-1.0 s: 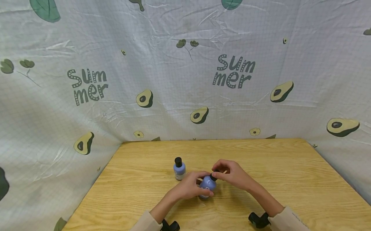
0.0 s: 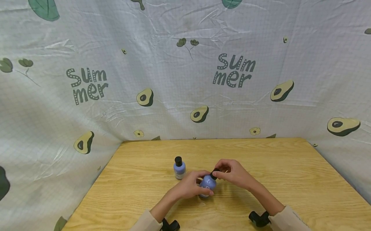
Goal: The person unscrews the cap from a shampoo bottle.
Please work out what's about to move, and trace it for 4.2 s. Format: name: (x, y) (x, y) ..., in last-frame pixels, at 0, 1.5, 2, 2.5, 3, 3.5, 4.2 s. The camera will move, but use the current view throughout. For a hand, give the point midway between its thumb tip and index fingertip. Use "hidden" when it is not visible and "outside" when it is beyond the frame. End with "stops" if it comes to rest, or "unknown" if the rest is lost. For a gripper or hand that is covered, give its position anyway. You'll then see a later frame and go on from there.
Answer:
blue shampoo bottle: (208, 186) (207, 183) (208, 179) (214, 160) (216, 148) (215, 146) (214, 146)
black bottle cap: (215, 174) (220, 167) (227, 162) (231, 160) (234, 160) stops
left hand: (212, 183) (211, 182) (210, 176) (215, 155) (217, 144) (215, 143) (214, 143)
right hand: (212, 173) (216, 165) (223, 161) (227, 159) (229, 158) stops

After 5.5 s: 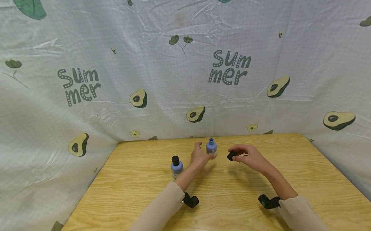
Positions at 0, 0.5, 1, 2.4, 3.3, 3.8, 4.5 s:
black bottle cap: (232, 156) (230, 151) (227, 148) stops
blue shampoo bottle with black cap: (177, 167) (177, 167) (177, 167) (177, 169) (177, 168) (179, 166) (192, 171)
left hand: (205, 148) (198, 150) (168, 141) (176, 167) (178, 168) (180, 165) (193, 171)
right hand: (227, 154) (224, 149) (223, 147) (225, 152) (227, 151) (226, 158) (213, 163)

